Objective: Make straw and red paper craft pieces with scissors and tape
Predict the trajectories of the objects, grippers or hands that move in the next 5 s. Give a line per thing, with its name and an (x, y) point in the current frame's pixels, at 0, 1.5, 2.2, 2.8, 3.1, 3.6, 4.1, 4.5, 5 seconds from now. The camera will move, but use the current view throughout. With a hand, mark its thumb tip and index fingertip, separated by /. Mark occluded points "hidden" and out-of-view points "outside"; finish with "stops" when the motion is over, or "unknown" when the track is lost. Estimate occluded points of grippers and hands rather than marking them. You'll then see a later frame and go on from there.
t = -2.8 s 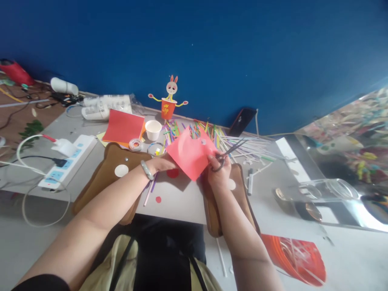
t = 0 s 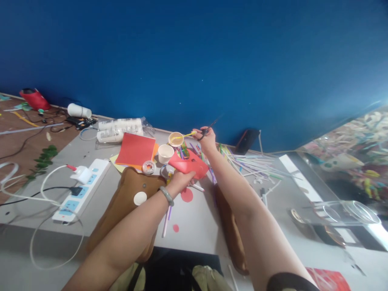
red paper sheet: (189, 164) (194, 165) (193, 161) (193, 154) (193, 156) (177, 148) (183, 151) (186, 152) (185, 153)
black-handled scissors: (208, 129) (221, 162) (220, 167) (219, 171) (220, 174) (213, 178) (205, 180) stops
left hand: (194, 173)/(194, 181) (198, 174)/(195, 182) (210, 184)/(204, 178) (201, 172)/(197, 174) (199, 173)/(195, 178) (191, 160)/(189, 170) (196, 166)/(194, 171) stops
right hand: (192, 132)/(203, 129) (209, 169)/(218, 161) unknown

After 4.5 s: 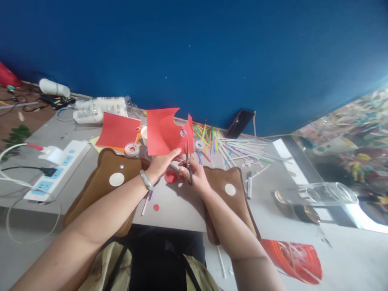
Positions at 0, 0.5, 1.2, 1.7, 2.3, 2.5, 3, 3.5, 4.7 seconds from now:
red paper sheet: (168, 133) (168, 133) (169, 131) (176, 132) (178, 129) (180, 128) (183, 128) (183, 138) (179, 136)
left hand: (181, 149)/(180, 154) (180, 148)/(179, 154) (180, 147)/(179, 155) (183, 152)/(180, 160) (181, 150)/(178, 157) (180, 149)/(179, 153) (182, 149)/(178, 149) (184, 154)/(180, 151) (182, 149)/(175, 148)

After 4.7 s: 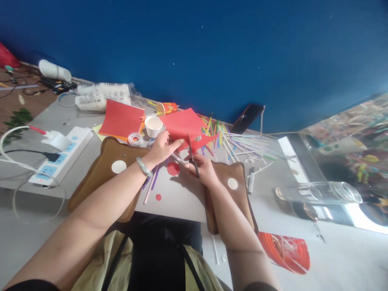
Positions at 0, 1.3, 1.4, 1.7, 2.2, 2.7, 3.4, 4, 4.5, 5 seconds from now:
red paper sheet: (185, 127) (182, 123) (184, 123) (186, 125) (186, 127) (185, 126) (186, 125) (187, 128) (186, 139) (184, 141)
left hand: (187, 140)/(180, 139) (187, 140)/(185, 131) (187, 140)/(187, 131) (186, 141)/(185, 135) (186, 140)/(185, 138) (186, 140)/(185, 137) (186, 140)/(185, 137) (189, 144)/(185, 145) (186, 144)/(182, 147) (185, 145)/(182, 147)

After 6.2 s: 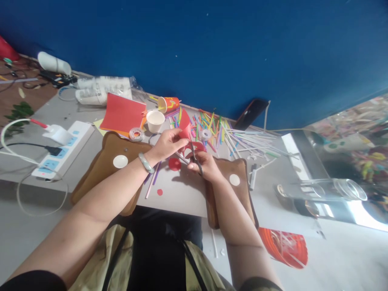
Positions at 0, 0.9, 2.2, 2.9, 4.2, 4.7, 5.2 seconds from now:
red paper sheet: (186, 128) (192, 129) (189, 138) (188, 135) (183, 148) stops
black-handled scissors: (194, 154) (195, 155) (195, 155) (194, 154) (217, 146) (208, 148) (195, 152)
left hand: (189, 141)/(186, 142) (188, 142)/(186, 143) (189, 144)/(187, 146) (188, 143)/(186, 146) (194, 161)/(192, 158) (192, 140)/(189, 144) (193, 139)/(187, 145)
right hand: (187, 166)/(187, 159) (188, 166)/(189, 161) (188, 168)/(189, 160) (188, 166)/(189, 160) (199, 151)/(207, 146) (195, 156)/(198, 147) (185, 161)/(188, 156)

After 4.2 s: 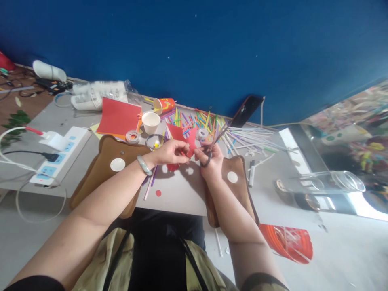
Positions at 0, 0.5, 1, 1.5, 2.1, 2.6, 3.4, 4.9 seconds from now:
black-handled scissors: (213, 145) (203, 147) (191, 151) (191, 151) (191, 151) (190, 152) stops
small red paper cutout: (191, 141) (186, 139) (185, 143) (187, 141) (187, 141) (186, 141) (184, 139) (181, 145)
left hand: (190, 160)/(188, 157) (187, 139)/(184, 144) (188, 138)/(183, 145) (188, 140)/(185, 146) (187, 140)/(185, 146) (187, 140)/(184, 145) (184, 141)/(182, 144) (183, 139)/(181, 142)
right hand: (194, 150)/(203, 145) (190, 156)/(194, 147) (181, 161)/(184, 156) (181, 160)/(184, 156) (181, 160)/(184, 156) (181, 160)/(184, 157) (180, 164)/(185, 159) (181, 165)/(184, 161)

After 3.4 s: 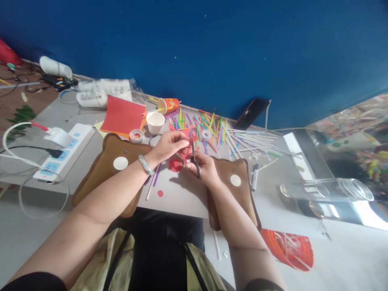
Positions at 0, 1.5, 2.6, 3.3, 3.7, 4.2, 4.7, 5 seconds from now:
black-handled scissors: (194, 154) (192, 155) (210, 149) stops
small red paper cutout: (189, 141) (186, 146) (195, 150) (197, 151) (194, 151) (196, 155) (195, 156) (193, 146)
left hand: (189, 142)/(186, 146) (188, 140)/(185, 143) (196, 147)/(194, 151) (197, 148)/(192, 151) (194, 149)/(190, 150) (196, 153)/(191, 153) (196, 157)/(191, 159) (192, 145)/(190, 149)
right hand: (184, 165)/(188, 161) (185, 167)/(187, 163) (192, 156)/(200, 149) (195, 154)/(200, 148) (197, 153)/(204, 145) (195, 153)/(204, 146) (194, 154)/(202, 146) (196, 151)/(202, 146)

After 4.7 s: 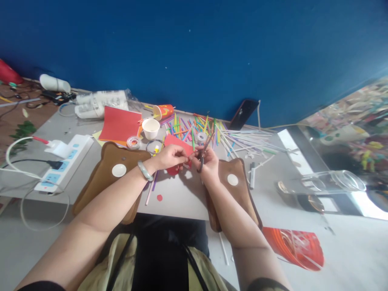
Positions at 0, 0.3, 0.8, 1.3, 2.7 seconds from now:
black-handled scissors: (204, 149) (205, 149) (193, 156) (194, 161) (188, 186)
small red paper cutout: (190, 158) (187, 149) (181, 142) hidden hidden
left hand: (191, 159)/(187, 161) (186, 148)/(185, 152) (181, 142)/(179, 144) (172, 123)/(170, 128) (151, 181)/(148, 183)
right hand: (190, 157)/(196, 149) (191, 153)/(197, 148) (186, 157)/(196, 146) (199, 162)/(202, 153) unknown

